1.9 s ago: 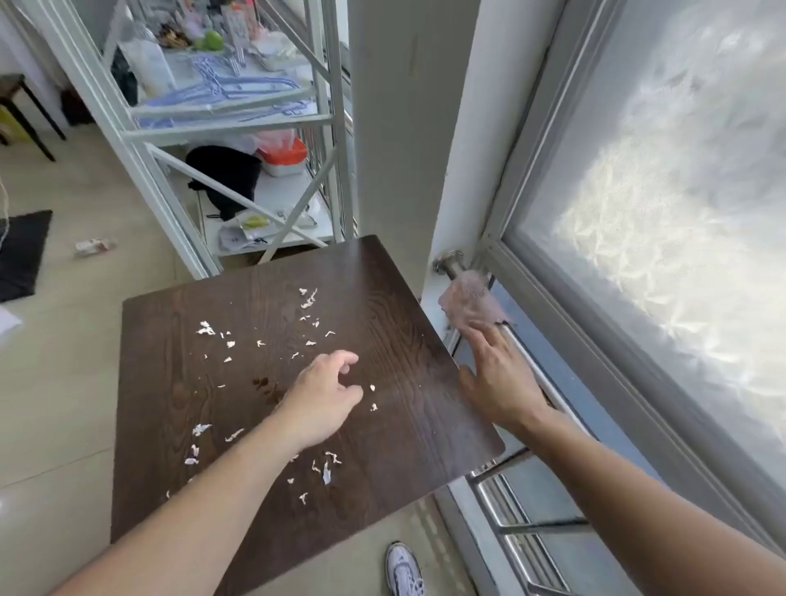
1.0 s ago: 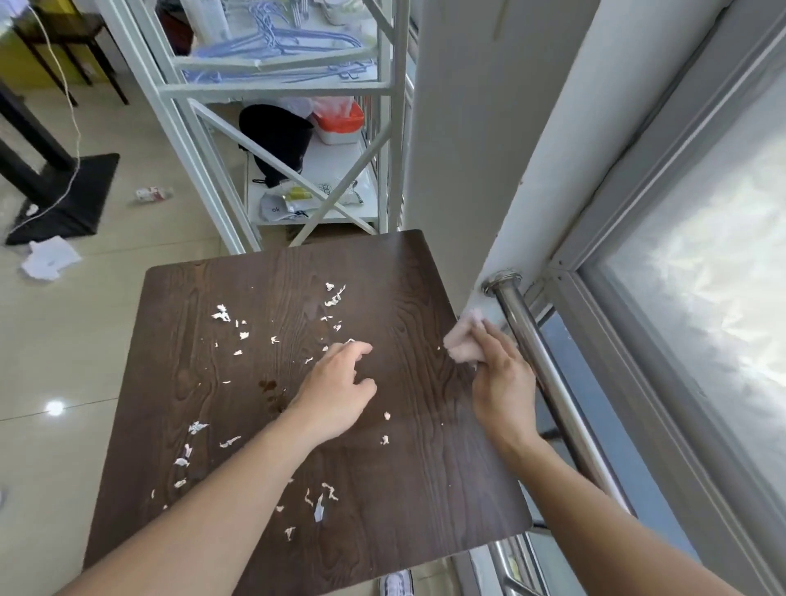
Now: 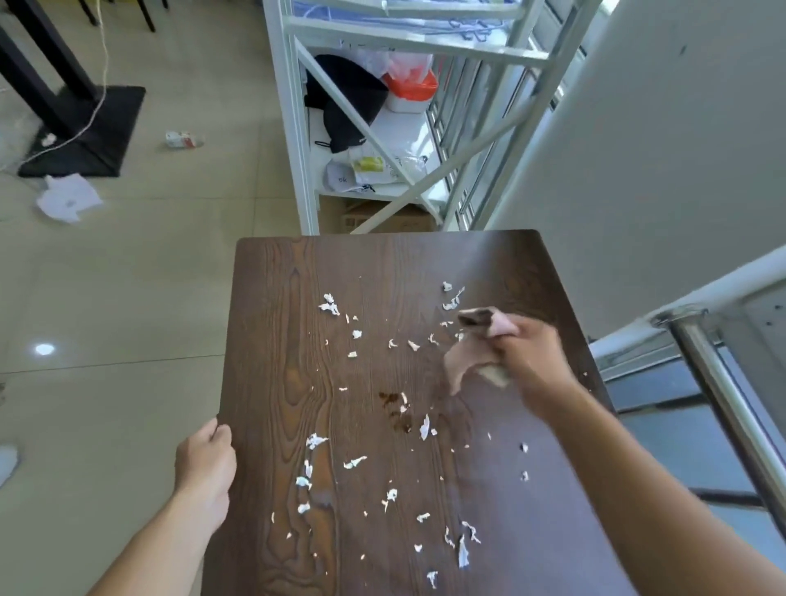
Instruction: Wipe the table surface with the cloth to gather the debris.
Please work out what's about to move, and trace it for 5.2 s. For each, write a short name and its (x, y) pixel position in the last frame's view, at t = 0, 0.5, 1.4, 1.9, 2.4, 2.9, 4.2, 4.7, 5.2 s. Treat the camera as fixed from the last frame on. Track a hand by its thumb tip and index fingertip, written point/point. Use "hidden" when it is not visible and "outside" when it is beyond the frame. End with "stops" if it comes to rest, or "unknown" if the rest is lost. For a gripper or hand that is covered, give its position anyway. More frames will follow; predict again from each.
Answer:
pink cloth: (479, 347) (382, 288) (283, 356) (408, 321) (522, 313) (402, 381) (577, 407) (428, 512) (606, 581)
white paper scraps: (383, 424) (333, 424) (353, 446) (354, 438) (361, 440) (349, 441) (325, 426) stops
left hand: (220, 435)/(211, 423) (155, 481)/(142, 472) (218, 429)/(211, 421) (220, 431)/(208, 425) (225, 427)/(212, 421) (223, 428)/(210, 420) (231, 421)/(220, 410) (133, 505)/(123, 490) (245, 522)/(264, 502)
right hand: (491, 346)/(463, 327) (387, 287)/(373, 289) (303, 352)/(282, 366) (424, 336)/(394, 332) (534, 319)/(515, 310) (413, 387)/(377, 370) (581, 416)/(566, 398) (443, 514)/(414, 496) outside/(600, 587)

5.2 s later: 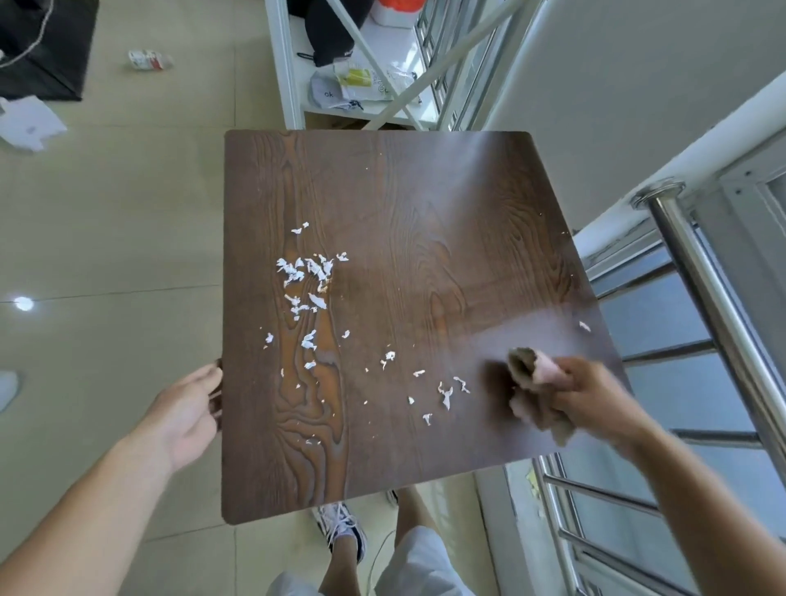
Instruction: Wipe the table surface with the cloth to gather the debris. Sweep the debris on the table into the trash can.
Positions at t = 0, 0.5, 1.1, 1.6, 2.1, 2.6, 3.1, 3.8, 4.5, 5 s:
pink cloth: (538, 390) (382, 293) (577, 303) (494, 415) (283, 382) (350, 300) (279, 273) (234, 241) (268, 271) (153, 321)
white paper scraps: (314, 301) (367, 277) (268, 271) (268, 271) (268, 271) (268, 271) (258, 264) (269, 273) (252, 282) (136, 342)
left hand: (215, 374)/(233, 362) (289, 379)/(304, 358) (178, 404)/(198, 397) (171, 410)/(180, 393) (176, 408)/(190, 388) (177, 408)/(199, 384) (176, 364)/(198, 337) (175, 364)/(195, 332) (175, 396)/(196, 372) (169, 405)/(194, 391)
right hand: (542, 412)/(532, 403) (369, 298)/(385, 294) (593, 315)/(571, 297) (495, 444)/(496, 408) (265, 398)/(309, 380) (319, 317)/(343, 302) (273, 283)/(282, 261) (263, 225)/(221, 234) (262, 279)/(273, 241) (154, 314)/(153, 315)

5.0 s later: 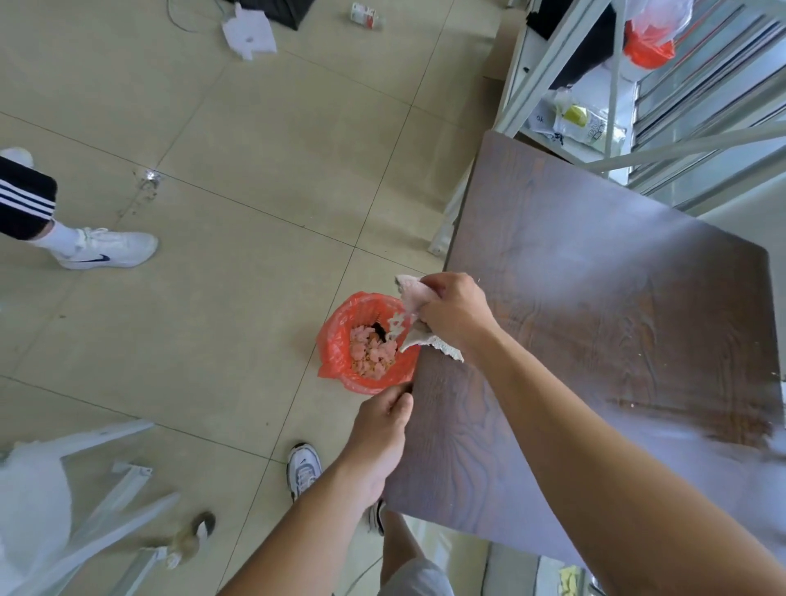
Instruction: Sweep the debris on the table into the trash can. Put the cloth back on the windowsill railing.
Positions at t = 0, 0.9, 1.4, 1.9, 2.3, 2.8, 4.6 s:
pink cloth: (420, 313) (655, 385) (472, 337) (427, 278) (514, 282) (370, 280) outside
left hand: (409, 394)/(431, 390) (407, 403)/(431, 403) (403, 402)/(425, 396) (409, 405)/(430, 408) (405, 404)/(430, 397) (403, 407)/(425, 403) (475, 400)/(532, 404)
right hand: (429, 310)/(417, 306) (672, 416)/(655, 368) (469, 363)/(467, 332) (423, 302)/(424, 284) (521, 295)/(505, 279) (397, 300)/(383, 284) outside

